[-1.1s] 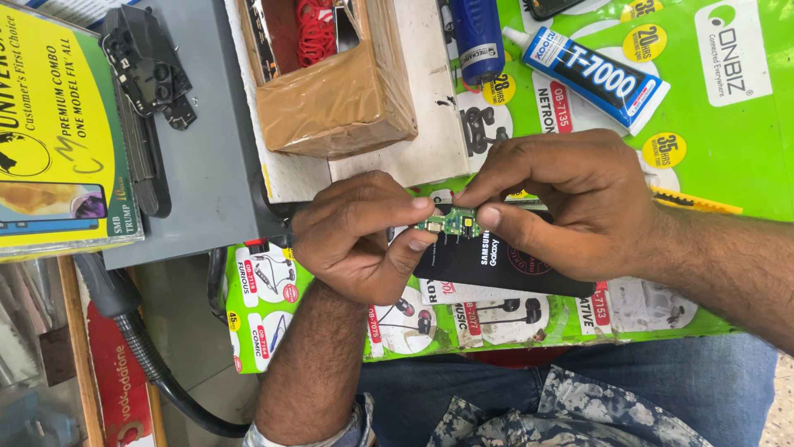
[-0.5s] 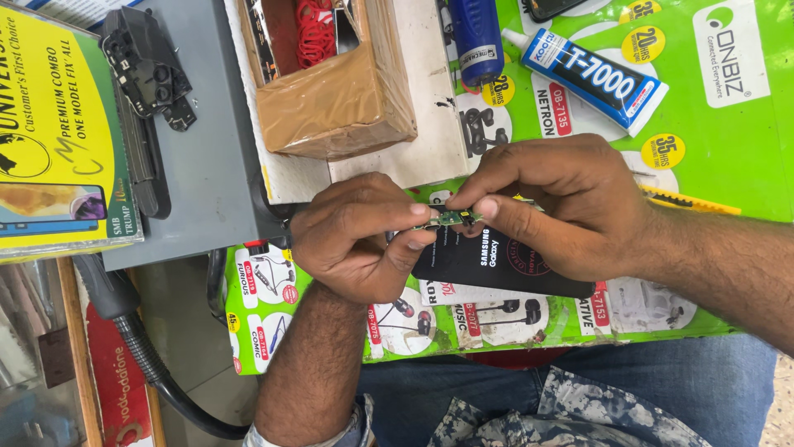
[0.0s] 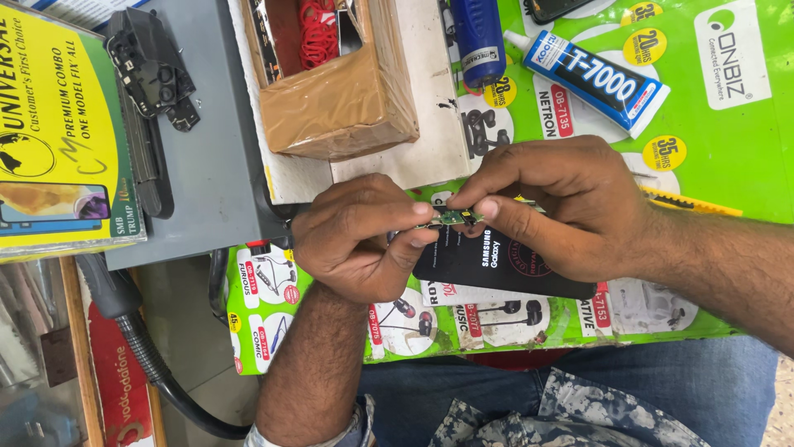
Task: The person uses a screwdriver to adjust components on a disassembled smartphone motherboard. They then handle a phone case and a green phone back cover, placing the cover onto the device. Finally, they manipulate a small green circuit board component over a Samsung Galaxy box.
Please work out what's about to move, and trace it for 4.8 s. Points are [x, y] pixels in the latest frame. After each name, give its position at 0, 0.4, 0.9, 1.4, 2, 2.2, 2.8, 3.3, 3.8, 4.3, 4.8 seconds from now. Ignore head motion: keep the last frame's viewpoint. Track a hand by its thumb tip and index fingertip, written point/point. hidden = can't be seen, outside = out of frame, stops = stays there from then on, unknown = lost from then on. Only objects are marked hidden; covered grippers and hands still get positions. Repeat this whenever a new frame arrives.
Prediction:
small green circuit board: [453, 217] [391, 144] hidden hidden hidden [428, 152] [428, 152] [428, 152] [428, 152] [428, 152] hidden
black Samsung Galaxy smartphone: [500, 257] [500, 257] [500, 257] [500, 257] [500, 257] [500, 257] [500, 257] [500, 257] [456, 252] [452, 253] [430, 166]
white screen protector packet: [454, 294] [454, 294] [454, 294] [454, 294] [454, 294] [454, 294] [454, 294] [454, 294] [454, 294] [447, 292] [411, 167]
left hand: [437, 225]/[418, 208] [384, 171]/[370, 172] [419, 189]/[417, 180] [411, 163]/[401, 169] [451, 187]/[443, 147] [512, 359]/[524, 254] [545, 365]/[579, 253] [379, 224]/[355, 185] [367, 226]/[349, 190] [372, 223]/[355, 185] [354, 260]/[328, 151]
right hand: [484, 210]/[464, 204] [498, 159]/[475, 128] [508, 152]/[494, 124] [505, 154]/[490, 126] [495, 163]/[483, 116] [495, 372]/[421, 206] [446, 366]/[405, 227] [485, 300]/[458, 196] [498, 300]/[450, 203] [496, 299]/[437, 206] [434, 232]/[462, 106]

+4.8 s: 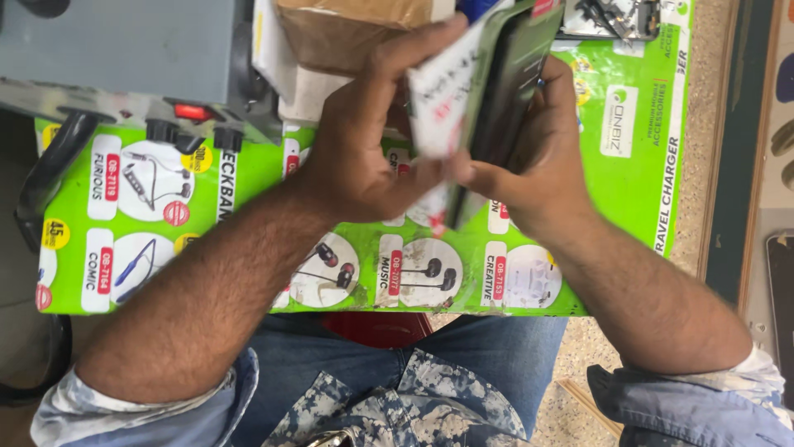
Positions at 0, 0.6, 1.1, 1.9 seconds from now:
black Samsung Galaxy smartphone: [506, 99] [474, 132] [446, 135] [447, 138]
white screen protector packet: [444, 106] [405, 100] [379, 81] [377, 79]
left hand: [425, 162]/[427, 37] [435, 105]/[451, 43] [400, 105]/[427, 37] [400, 103]/[419, 31]
right hand: [455, 173]/[504, 69] [425, 187]/[492, 97] [460, 161]/[470, 97] [443, 175]/[465, 82]

